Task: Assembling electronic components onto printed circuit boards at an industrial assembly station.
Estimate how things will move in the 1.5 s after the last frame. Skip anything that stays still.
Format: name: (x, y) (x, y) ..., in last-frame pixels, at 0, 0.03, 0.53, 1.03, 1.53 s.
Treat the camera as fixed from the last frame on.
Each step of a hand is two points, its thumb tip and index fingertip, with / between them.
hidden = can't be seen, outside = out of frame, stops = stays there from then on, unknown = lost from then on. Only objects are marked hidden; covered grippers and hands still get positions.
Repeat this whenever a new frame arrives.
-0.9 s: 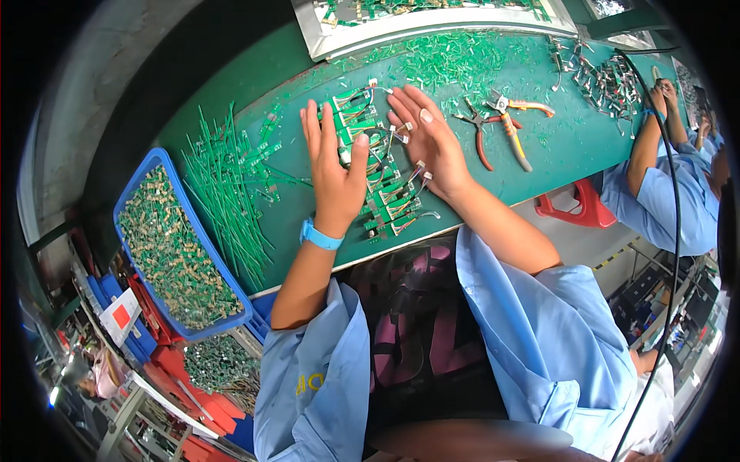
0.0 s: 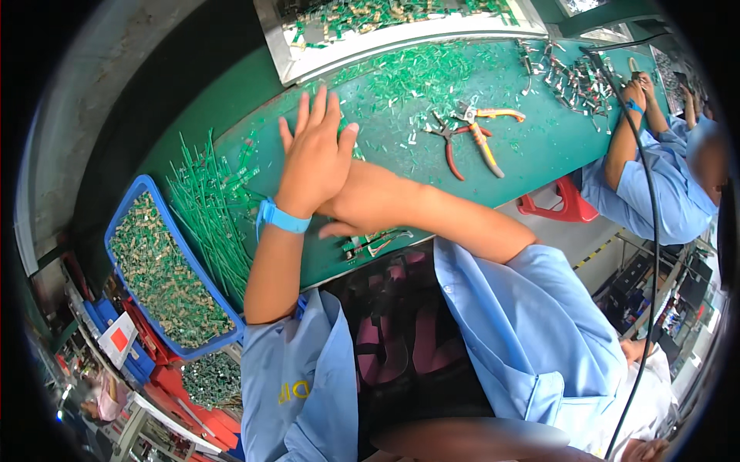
green circuit board panel with wired connectors: (358, 159) (360, 157) (361, 191) stops
red-handled cutters: (449, 137) (449, 137) (456, 136) (397, 121) (397, 109)
left hand: (352, 134)/(331, 97) (355, 134)/(334, 96) (365, 166)/(339, 98) (359, 169)/(339, 111) (364, 168)/(340, 112)
right hand: (332, 230)/(319, 205) (338, 231)/(325, 209) (473, 165)/(467, 127) (413, 132)/(410, 127) (409, 123)/(409, 116)

